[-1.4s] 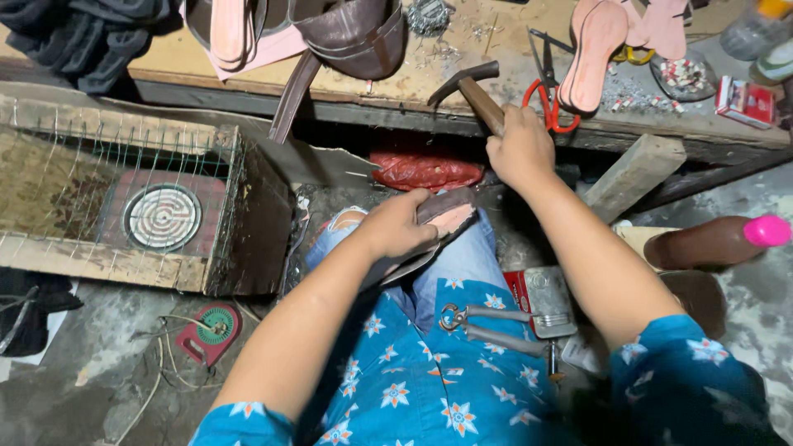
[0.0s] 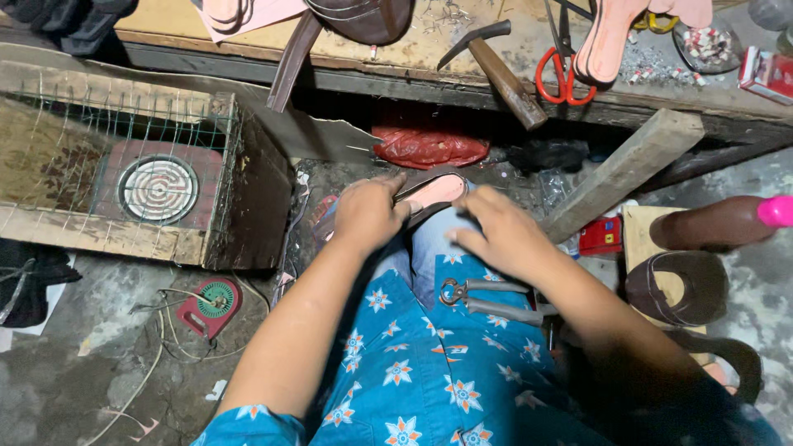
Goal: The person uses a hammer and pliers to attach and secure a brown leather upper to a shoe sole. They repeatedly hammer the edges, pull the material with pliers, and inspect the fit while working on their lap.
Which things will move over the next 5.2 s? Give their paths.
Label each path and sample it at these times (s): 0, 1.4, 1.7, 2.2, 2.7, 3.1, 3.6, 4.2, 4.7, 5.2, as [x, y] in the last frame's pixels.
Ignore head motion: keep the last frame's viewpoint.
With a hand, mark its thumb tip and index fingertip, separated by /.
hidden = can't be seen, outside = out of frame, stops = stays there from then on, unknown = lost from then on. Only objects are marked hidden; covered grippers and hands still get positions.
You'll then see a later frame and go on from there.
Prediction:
brown leather shoe on a wooden last: [411, 206] [422, 201] [419, 196] [431, 193] [432, 201] [416, 202] [400, 190] [369, 268] [373, 263] [418, 207]
metal pliers with gray handles: [488, 299] [462, 224] [454, 213] [452, 217] [461, 246] [462, 243] [472, 220] [432, 276] [444, 267] [508, 323]
left hand: [412, 205]/[405, 172] [423, 223]/[422, 188] [419, 213]/[420, 183] [433, 204]/[422, 183] [433, 203]/[412, 192] [413, 228]/[400, 179] [389, 228]/[365, 180] [361, 245]/[333, 210] [360, 245]/[336, 211] [384, 235]/[377, 190]
right hand: [452, 240]/[459, 210] [459, 232]/[469, 219] [456, 228]/[464, 217] [464, 232]/[465, 223] [474, 261]/[464, 233] [473, 264]/[465, 229] [456, 235]/[456, 203] [416, 296]/[402, 265] [433, 288]/[428, 263] [502, 284]/[501, 241]

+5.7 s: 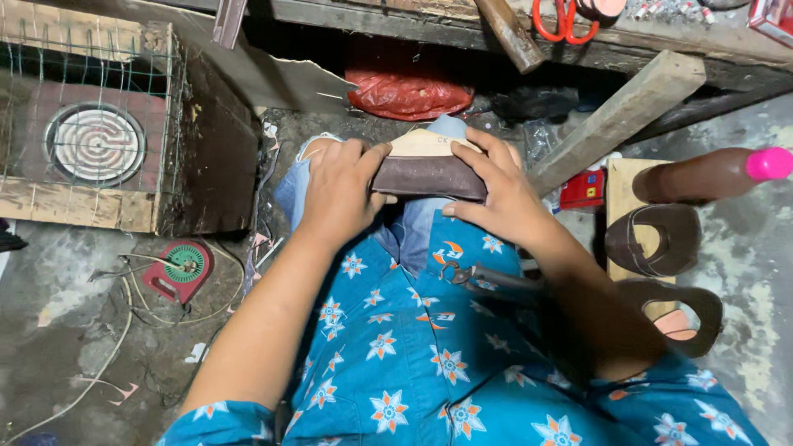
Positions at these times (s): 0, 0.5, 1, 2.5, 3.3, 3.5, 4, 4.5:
brown leather shoe on a wooden last: [415, 167] [412, 180] [401, 176] [355, 232] [366, 172] [362, 175] [360, 180] [352, 166]
metal pliers with gray handles: [492, 281] [492, 281] [492, 281] hidden [478, 262] [452, 276] [428, 239] [398, 228]
left hand: [383, 196]/[388, 146] [383, 205]/[384, 165] [379, 198]/[382, 157] [352, 211]/[316, 172] [348, 192]/[347, 149] [337, 193]/[338, 148] [332, 217]/[325, 161] [344, 221]/[330, 168]
right hand: [450, 212]/[458, 147] [449, 162]/[454, 145] [409, 139]/[438, 141] [413, 223]/[400, 207] [471, 283]/[476, 260] [456, 295]/[451, 272] [415, 245]/[393, 229] [380, 236]/[369, 226]

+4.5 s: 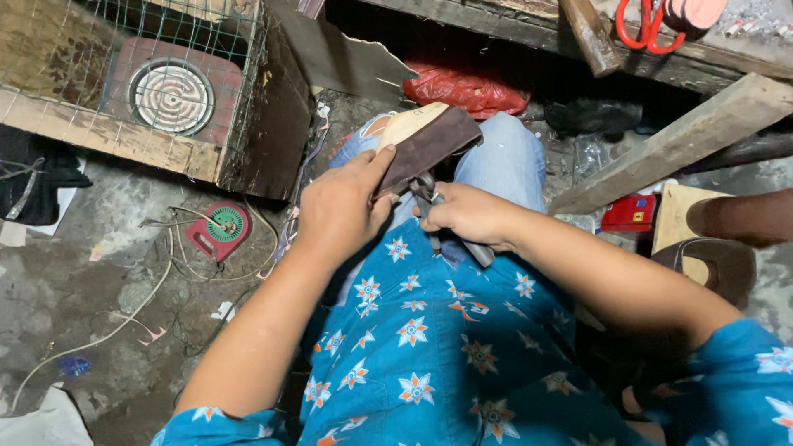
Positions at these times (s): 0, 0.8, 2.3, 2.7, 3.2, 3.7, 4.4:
brown leather shoe on a wooden last: [411, 150] [417, 148] [429, 146] [434, 149] [435, 146] [441, 147] [432, 147]
hammer with wooden handle: [586, 25] [586, 25] [586, 25] [586, 25] [586, 25] [586, 25] [572, 6]
metal pliers with gray handles: [444, 219] [431, 195] [428, 191] [444, 183] [448, 189] [504, 279] [518, 278]
left hand: [394, 203]/[391, 149] [398, 191]/[407, 148] [412, 169]/[419, 136] [412, 180]/[431, 145] [426, 178]/[434, 131] [441, 149]/[426, 119] [435, 141]/[409, 123]
right hand: [424, 224]/[413, 214] [428, 212]/[422, 194] [448, 203]/[451, 193] [465, 192]/[465, 182] [469, 198]/[471, 187] [510, 303]/[494, 252] [551, 33]/outside

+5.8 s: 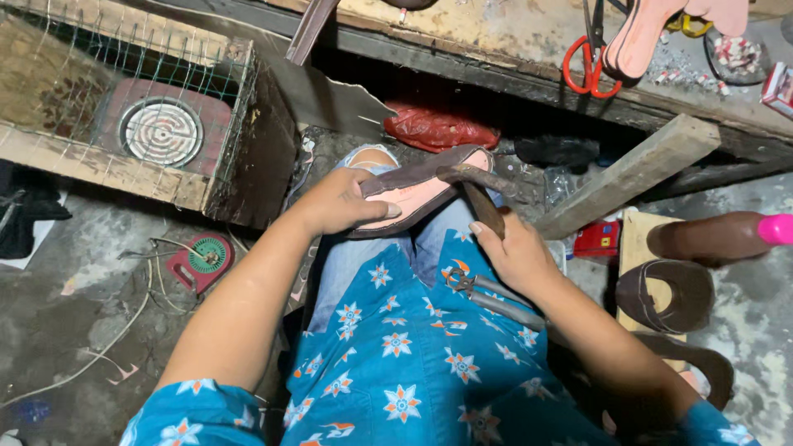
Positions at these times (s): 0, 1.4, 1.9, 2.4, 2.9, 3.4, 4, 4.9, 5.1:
brown leather shoe on a wooden last: [411, 195] [389, 182] [396, 189] [409, 181] [411, 181] [403, 207] [401, 200] stops
hammer with wooden handle: [482, 202] [458, 187] [461, 173] [432, 206] [486, 175] [538, 167] [445, 205] [447, 198] [521, 174]
left hand: [398, 214]/[392, 197] [379, 203]/[380, 158] [381, 228]/[366, 181] [380, 230]/[368, 182] [384, 230]/[373, 182] [361, 200]/[371, 189] [368, 215]/[367, 190] [368, 218]/[362, 190] [375, 228]/[360, 193]
right hand: [478, 230]/[489, 220] [460, 218]/[466, 185] [466, 211]/[472, 170] [445, 238]/[437, 196] [495, 209]/[497, 168] [527, 201]/[545, 155] [447, 227]/[454, 194] [457, 226]/[459, 189] [522, 203]/[532, 161]

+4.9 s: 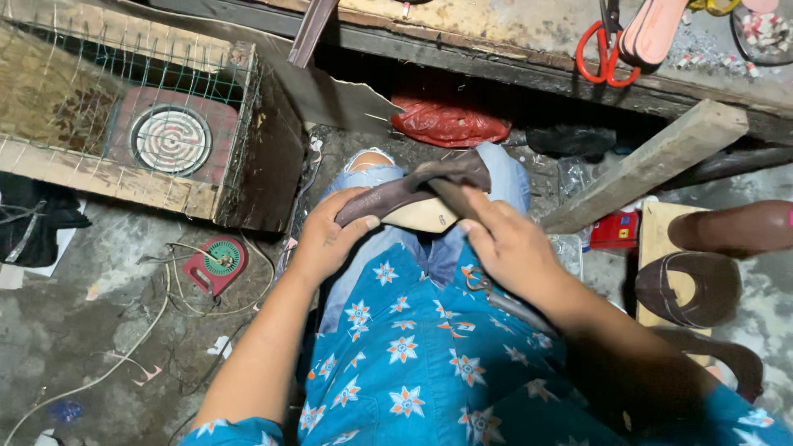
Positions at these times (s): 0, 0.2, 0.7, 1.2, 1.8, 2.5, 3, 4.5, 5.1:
brown leather shoe on a wooden last: [409, 198] [414, 198] [401, 164] [362, 143] [357, 141] [414, 169] [414, 204] [343, 162] [383, 158]
hammer with wooden handle: [456, 198] [533, 170] [556, 42] [573, 40] stops
left hand: [376, 220]/[369, 191] [383, 230]/[367, 194] [406, 186]/[410, 154] [360, 157]/[372, 125] [361, 178]/[366, 128] [359, 178]/[418, 187] [423, 228]/[425, 199] [303, 151]/[366, 136] [407, 189]/[405, 158]
right hand: [467, 226]/[468, 188] [534, 199]/[544, 155] [554, 57]/[567, 10] [488, 200]/[493, 193] [529, 300]/[546, 299] [439, 218]/[454, 192] [472, 147]/[456, 142] [403, 192]/[395, 192] [405, 146]/[385, 139]

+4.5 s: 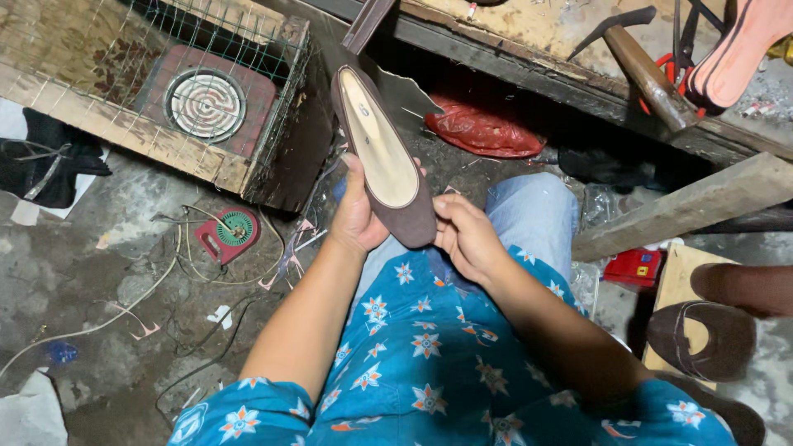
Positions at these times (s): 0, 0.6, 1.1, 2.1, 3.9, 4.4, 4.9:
brown leather shoe on a wooden last: [384, 159] [422, 160] [394, 162] [420, 174] [381, 170] [378, 172] [405, 165]
left hand: [348, 142]/[410, 135] [444, 196]/[445, 164] [365, 128]/[428, 138] [449, 209]/[446, 168] [337, 122]/[402, 124] [333, 118]/[401, 127] [385, 148]/[407, 135]
right hand: [436, 197]/[427, 195] [445, 150]/[425, 140] [440, 156]/[407, 187] [450, 151]/[427, 154] unknown

